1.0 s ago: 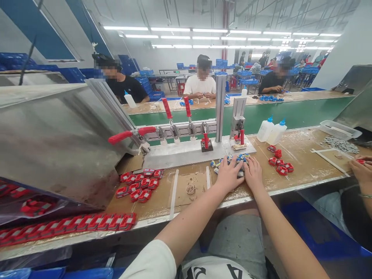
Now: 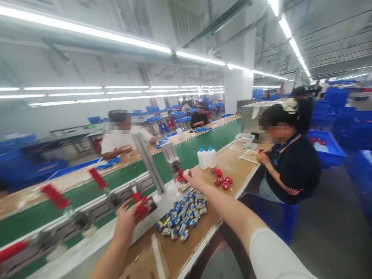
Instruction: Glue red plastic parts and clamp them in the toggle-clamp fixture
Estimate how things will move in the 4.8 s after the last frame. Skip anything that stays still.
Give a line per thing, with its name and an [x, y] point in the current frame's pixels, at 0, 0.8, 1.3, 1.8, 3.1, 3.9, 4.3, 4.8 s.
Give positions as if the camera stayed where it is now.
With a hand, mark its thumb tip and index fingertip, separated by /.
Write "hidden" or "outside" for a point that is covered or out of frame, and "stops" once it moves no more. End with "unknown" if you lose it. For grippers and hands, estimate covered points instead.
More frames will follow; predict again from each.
red-handled toggle clamp lever: [138, 199] [128, 183] [121, 172] stops
large red-handled toggle clamp lever: [181, 174] [186, 164] [185, 177] [166, 153] stops
red plastic part: [144, 209] [144, 209] [144, 209] [146, 218] hidden hidden hidden hidden
left hand: [145, 200]/[136, 198] [100, 169]/[106, 170] [142, 197]/[142, 187] [154, 228]/[155, 220] [138, 206]/[139, 203] outside outside [124, 225]/[121, 222]
right hand: [183, 174]/[189, 176] [184, 174]/[185, 168] [179, 185]/[181, 181] unknown

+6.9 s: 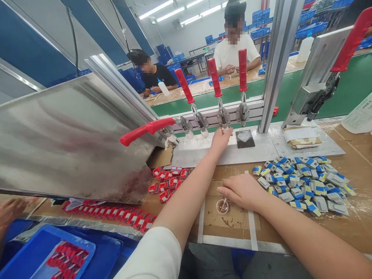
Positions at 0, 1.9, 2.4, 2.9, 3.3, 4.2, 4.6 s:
right hand: [217, 190]/[229, 194] [218, 186]/[230, 193] [218, 185]/[229, 192] [218, 184]/[230, 191] stops

